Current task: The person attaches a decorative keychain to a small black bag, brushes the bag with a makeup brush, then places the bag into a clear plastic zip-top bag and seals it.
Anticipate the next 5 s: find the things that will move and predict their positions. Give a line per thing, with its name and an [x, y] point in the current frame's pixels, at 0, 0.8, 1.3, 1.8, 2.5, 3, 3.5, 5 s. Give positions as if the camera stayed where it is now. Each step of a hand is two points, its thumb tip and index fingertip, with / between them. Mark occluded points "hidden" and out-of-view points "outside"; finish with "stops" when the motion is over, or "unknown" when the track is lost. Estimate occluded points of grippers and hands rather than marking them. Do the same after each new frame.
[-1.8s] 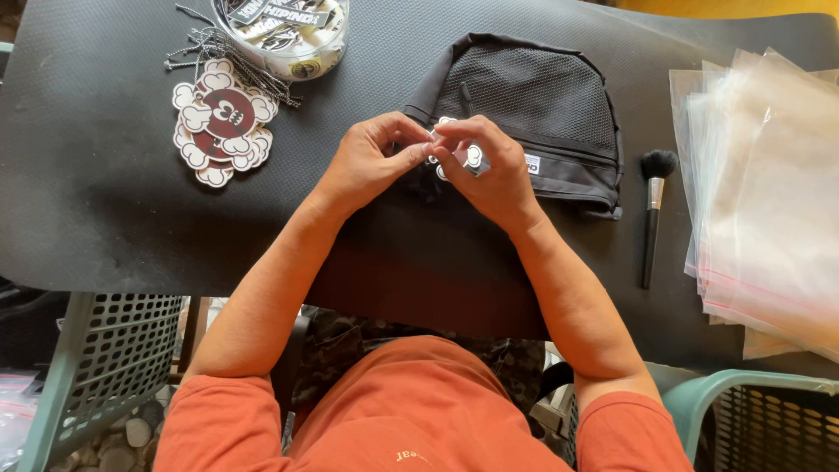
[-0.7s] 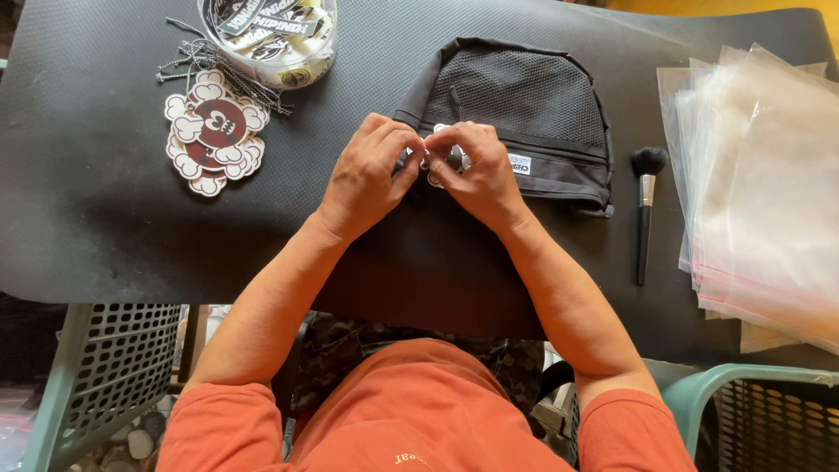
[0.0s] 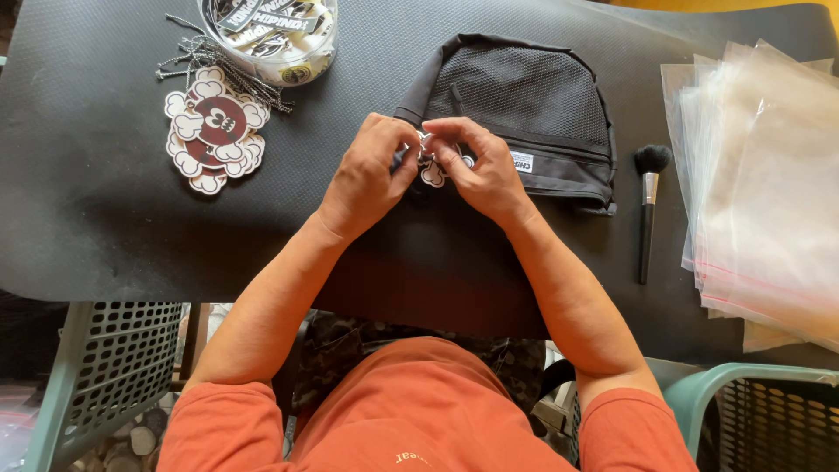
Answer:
right hand: [429, 145]/[420, 129] [433, 144]/[431, 139] [436, 141]/[433, 138] [432, 144]/[428, 140] [437, 144]/[432, 145] [439, 145]/[431, 145] [425, 149]/[419, 148] [424, 149]/[427, 145]

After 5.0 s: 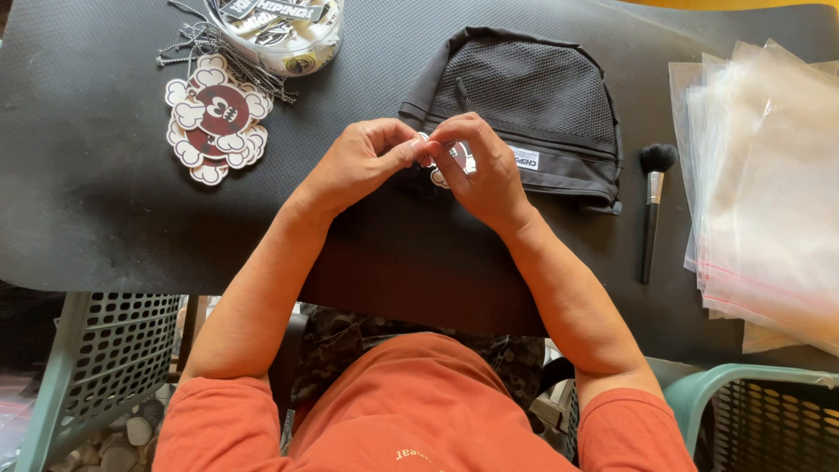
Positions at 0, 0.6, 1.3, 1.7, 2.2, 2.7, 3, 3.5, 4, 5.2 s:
left hand: [431, 145]/[435, 147] [430, 155]/[431, 149] [425, 154]/[424, 151] [425, 154]/[424, 151] [420, 147]/[430, 147] [424, 148]/[436, 142] [426, 154]/[430, 142] [426, 150]/[430, 142] [420, 143]/[424, 141] [416, 142]/[419, 139]
right hand: [430, 143]/[433, 138] [429, 144]/[432, 139] [438, 143]/[438, 118] [429, 153]/[435, 121] [429, 148]/[430, 131] [432, 144]/[425, 127] [432, 143]/[426, 126] [430, 143]/[418, 140] [429, 145]/[425, 142] [424, 161]/[418, 135]

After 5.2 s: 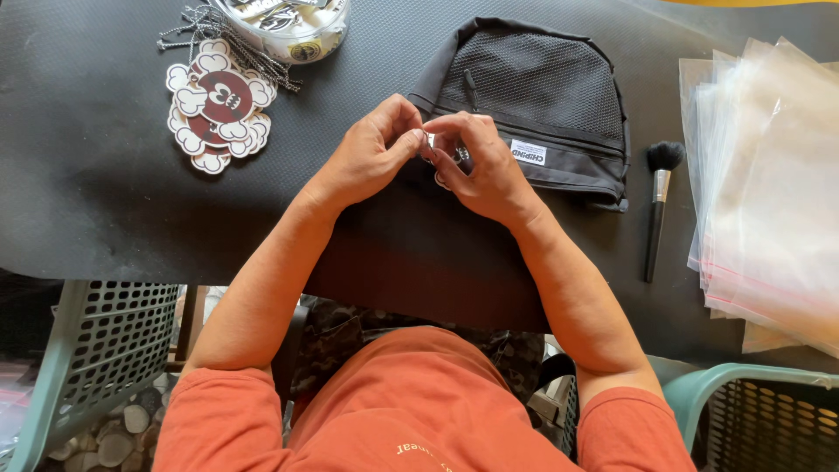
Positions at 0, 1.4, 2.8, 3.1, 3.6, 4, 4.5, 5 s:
small black bag with mesh pocket: [526, 109] [526, 109] [534, 116] [531, 116] [530, 116] [522, 113] [536, 117] [546, 121]
skull and crossbones tag keychain: [454, 156] [472, 143] [465, 126] stops
black makeup brush: [657, 206] [657, 206] [660, 205] [688, 160] [538, 115] [614, 89] [701, 138] [694, 189]
left hand: [422, 134]/[425, 132] [421, 135]/[426, 131] [449, 93]/[425, 83] [434, 75]/[412, 75] [432, 67]/[421, 86] [434, 68]/[421, 87] [436, 70]/[415, 78] [452, 121]/[426, 87]
right hand: [430, 154]/[425, 127] [456, 179]/[468, 110] [650, 234]/[661, 238] [675, 210]/[687, 183] [543, 126]/[535, 122] [611, 94]/[611, 88] [692, 146]/[697, 137] [686, 219]/[694, 207]

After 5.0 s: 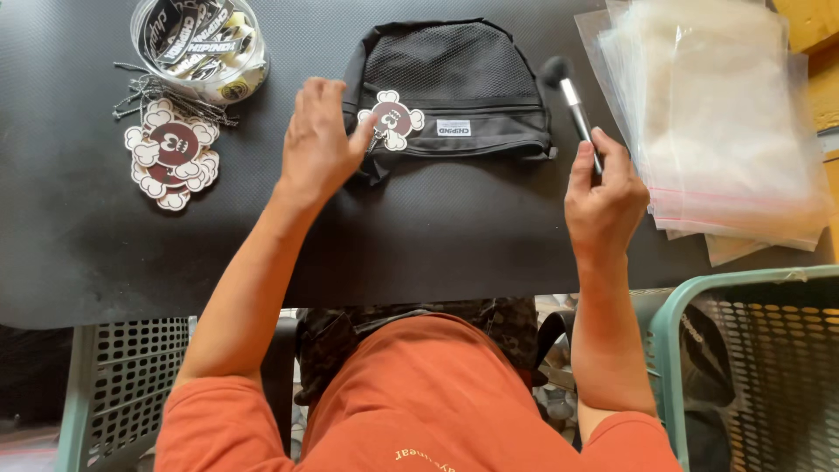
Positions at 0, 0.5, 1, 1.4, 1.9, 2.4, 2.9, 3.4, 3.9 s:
small black bag with mesh pocket: [448, 94] [439, 95] [439, 94] [438, 94] [432, 93] [433, 92] [448, 89] [439, 92] [510, 52]
black makeup brush: [578, 115] [491, 117] [544, 106] [492, 122] [409, 55] [530, 69] [580, 80] [571, 69] [631, 52]
left hand: [374, 117]/[343, 94] [391, 164]/[370, 112] [389, 161]/[376, 130] [387, 161]/[372, 123] [356, 146]/[331, 128] [354, 146]/[333, 122] [402, 169]/[389, 127] [422, 173]/[399, 126] [415, 114]/[409, 116]
right hand: [590, 146]/[597, 135] [521, 149]/[518, 136] [559, 128]/[562, 116] [538, 143]/[531, 131] [452, 65]/[439, 64] [554, 78]/[548, 74] [603, 131]/[595, 118] [539, 114]/[549, 128] [648, 16]/[629, 48]

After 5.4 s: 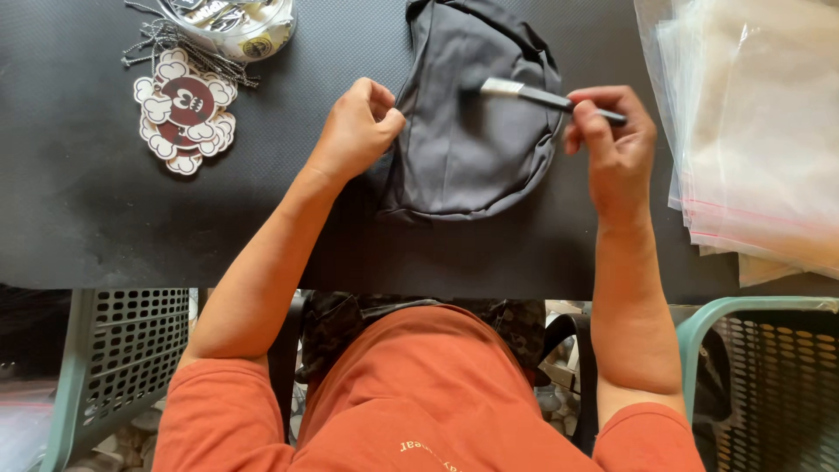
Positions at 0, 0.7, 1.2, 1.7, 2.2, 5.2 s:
black makeup brush: [540, 97] [485, 58] [488, 59] [522, 74] [501, 114] [599, 113]
left hand: [396, 114]/[391, 108] [394, 112]/[396, 107] [391, 111]/[394, 106] [392, 109]/[393, 105] [419, 86]/[407, 95] unknown
right hand: [583, 102]/[574, 104] [527, 43]/[513, 53] [527, 51]/[513, 56] [565, 72]/[551, 73] [535, 100]/[537, 103] [622, 100]/[601, 122]

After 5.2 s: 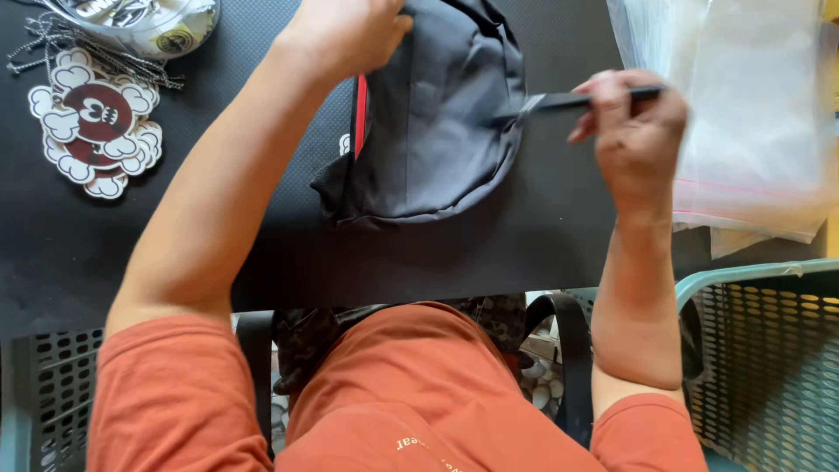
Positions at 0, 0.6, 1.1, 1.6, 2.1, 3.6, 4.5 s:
small black bag with mesh pocket: hidden [436, 110] [427, 109] [429, 103] [430, 102] [435, 102] [453, 95]
skull and crossbones tag keychain: [345, 144] [345, 144] [345, 144] [345, 144] [345, 144] [345, 144] [404, 195]
black makeup brush: [566, 101] [527, 178] [528, 111] [479, 67] [452, 118] [475, 198] [564, 220]
right hand: [589, 87]/[569, 110] [586, 165]/[568, 177] [528, 136]/[521, 127] [490, 93]/[486, 76] [489, 120]/[480, 100] [493, 206]/[509, 204] [518, 186]/[549, 212]

